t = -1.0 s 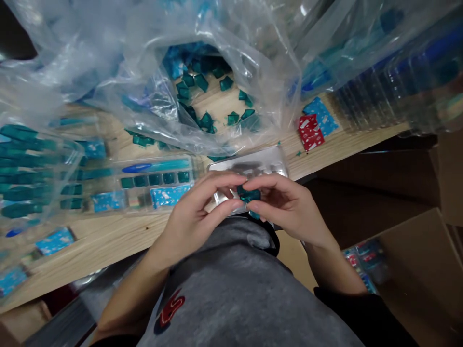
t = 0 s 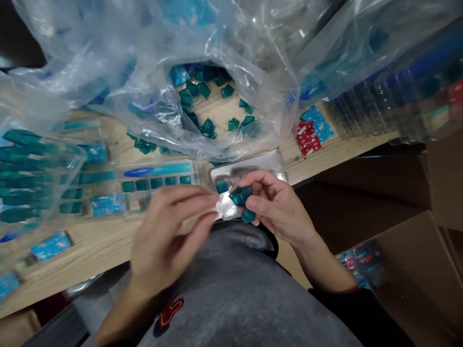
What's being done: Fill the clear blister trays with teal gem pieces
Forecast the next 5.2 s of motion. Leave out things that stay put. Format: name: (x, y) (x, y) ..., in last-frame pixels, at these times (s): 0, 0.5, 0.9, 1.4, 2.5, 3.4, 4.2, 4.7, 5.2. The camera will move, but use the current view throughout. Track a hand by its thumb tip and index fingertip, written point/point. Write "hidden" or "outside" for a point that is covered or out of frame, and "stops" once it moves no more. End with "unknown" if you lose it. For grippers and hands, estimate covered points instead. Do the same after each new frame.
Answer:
teal gem piece: (240, 196) (233, 205) (245, 194) (237, 183) hidden (236, 183) stops
teal gem piece: (248, 216) (250, 216) (260, 215) (254, 213) (256, 193) hidden (247, 180) (246, 181) hidden
teal gem piece: hidden hidden hidden hidden hidden hidden hidden (209, 101) (203, 167)
left hand: (220, 215)/(226, 196) (229, 210)/(238, 202) (241, 198)/(253, 192) (233, 177)/(240, 177) (249, 201)/(259, 189) unknown
right hand: (240, 200)/(240, 185) (235, 204)/(240, 201) (250, 198)/(248, 192) (244, 200)/(235, 195) (253, 205)/(253, 182) (250, 185)/(240, 184) (253, 185)/(244, 184) (253, 189)/(243, 184) (232, 167)/(216, 132)

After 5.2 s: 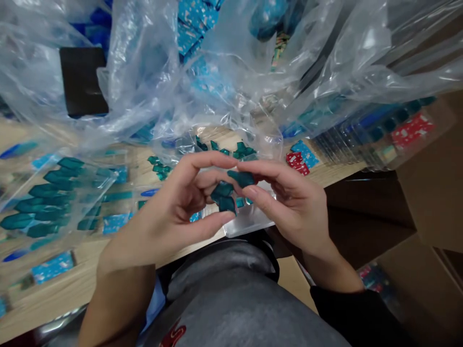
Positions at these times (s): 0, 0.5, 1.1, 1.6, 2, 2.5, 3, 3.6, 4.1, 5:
teal gem piece: (242, 178) (256, 203) (277, 198) (261, 198) stops
teal gem piece: (223, 190) (228, 203) (200, 210) (209, 214) (224, 219) (241, 226) (236, 231) (287, 193) (272, 194) (274, 196)
teal gem piece: (226, 203) (228, 215) (191, 217) (203, 221) (226, 231) (228, 226) (223, 227) (217, 224) (196, 214) (271, 231)
left hand: (235, 211)/(248, 166) (242, 223)/(258, 195) (195, 218)/(199, 199) (210, 219)/(211, 208) (237, 235)/(222, 224) (237, 228)/(238, 218) (230, 232)/(235, 221) (224, 226)/(231, 221) (196, 216)/(197, 203) (257, 237)/(259, 229)
right hand: (240, 190)/(231, 168) (251, 225)/(250, 190) (275, 204)/(270, 194) (265, 204)/(256, 195) (251, 228)/(240, 208) (246, 235)/(238, 218) (242, 240)/(236, 227) (287, 195)/(289, 192) (274, 199)/(266, 195) (270, 242)/(262, 223)

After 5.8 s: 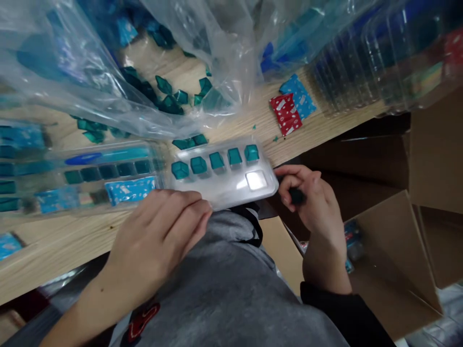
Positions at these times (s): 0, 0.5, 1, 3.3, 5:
clear blister tray: (221, 172) (204, 182) outside (66, 186) (66, 186)
teal gem piece: (180, 170) (161, 188) hidden hidden hidden
teal gem piece: (198, 165) (186, 180) outside hidden hidden
teal gem piece: (216, 160) (207, 171) outside hidden hidden
teal gem piece: (234, 156) (224, 163) outside outside outside
teal gem piece: (252, 152) (242, 156) outside outside outside
teal gem piece: (297, 196) (279, 196) (218, 187) (206, 164) (210, 165)
left hand: (207, 209)/(209, 207) (200, 232)/(209, 233) outside (203, 89)/(221, 90) unknown
right hand: (310, 167)/(275, 174) (276, 169)/(254, 147) (201, 198)/(198, 159) (212, 172)/(199, 163) (241, 157)/(235, 154)

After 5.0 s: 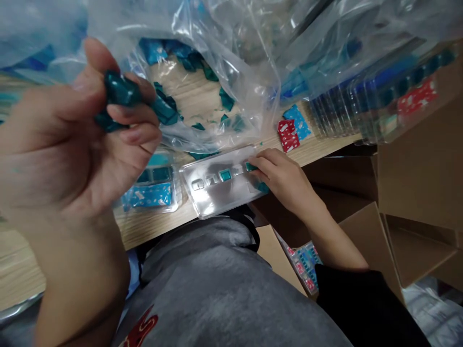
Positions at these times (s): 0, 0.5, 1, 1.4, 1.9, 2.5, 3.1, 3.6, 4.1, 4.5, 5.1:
teal gem piece: (263, 187) (267, 188) (248, 171) (238, 168) stops
teal gem piece: hidden hidden hidden (162, 112) (154, 116) (224, 142) hidden (222, 175) (206, 178) hidden hidden
teal gem piece: hidden hidden hidden (123, 100) (107, 132) hidden hidden (69, 187) (72, 196) (132, 222) (154, 220)
teal gem piece: hidden hidden hidden (108, 123) (53, 143) hidden (122, 232) (17, 203) (23, 212) (87, 229) (98, 242)
right hand: (251, 169)/(244, 166) (262, 196)/(256, 184) (249, 175)/(242, 167) (241, 173)/(235, 170) (236, 172)/(228, 160) (219, 165)/(236, 146) unknown

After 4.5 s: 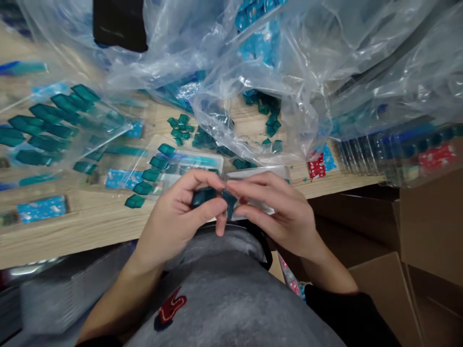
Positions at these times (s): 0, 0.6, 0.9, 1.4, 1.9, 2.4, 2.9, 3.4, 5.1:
clear blister tray: (257, 191) (257, 191) (257, 191) (257, 191) (257, 191) (257, 191) (257, 191) (255, 193) outside
teal gem piece: (259, 188) (259, 188) (259, 188) (259, 188) (259, 188) (259, 188) (259, 188) (259, 189) outside
teal gem piece: (285, 184) (285, 184) (285, 184) (285, 184) (285, 184) (285, 184) (285, 184) (280, 185) outside
teal gem piece: (273, 186) (273, 186) (273, 186) (273, 186) (273, 186) (273, 186) (273, 186) (268, 187) outside
teal gem piece: hidden hidden hidden (247, 189) (247, 189) (247, 189) (247, 189) (244, 189) outside
teal gem piece: (227, 200) (240, 202) (236, 202) (261, 189) (234, 190) (234, 190) (234, 191) (234, 191) outside
teal gem piece: (203, 197) (205, 207) (204, 203) (187, 191) (177, 178) (164, 163) hidden hidden hidden
left hand: (231, 197)/(224, 188) (230, 201)/(237, 194) (229, 196)/(229, 198) (206, 179)/(210, 180) unknown
right hand: (237, 211)/(224, 188) (244, 207)/(237, 191) (236, 219)/(235, 196) (266, 194)/(263, 182) (235, 193)/(234, 189) (232, 191)/(227, 185) (303, 198)/(299, 191) (307, 204)/(302, 199) (250, 118)/(256, 111)

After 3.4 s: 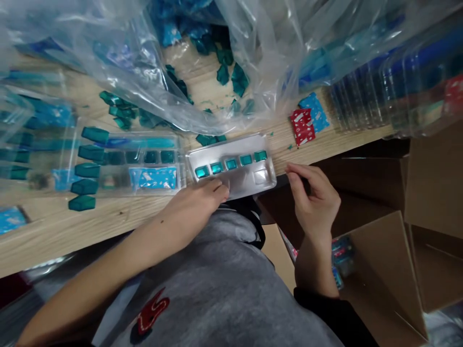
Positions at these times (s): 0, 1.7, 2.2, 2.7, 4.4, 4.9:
clear blister tray: (231, 170) outside outside outside hidden hidden
teal gem piece: (231, 164) outside outside outside hidden hidden
teal gem piece: (260, 155) outside outside outside hidden hidden
teal gem piece: (246, 160) outside outside outside hidden hidden
teal gem piece: (216, 168) outside outside outside hidden hidden
teal gem piece: (202, 172) outside outside outside hidden hidden
teal gem piece: hidden hidden hidden (188, 78) (225, 183) (223, 192)
teal gem piece: hidden hidden hidden (202, 72) (263, 192) (291, 215)
left hand: (218, 196)/(226, 200) outside outside outside (205, 188)/(211, 171) unknown
right hand: (289, 174)/(283, 168) (206, 69)/(215, 57) (207, 90)/(216, 73) (194, 78)/(183, 72) (227, 210)/(224, 172) unknown

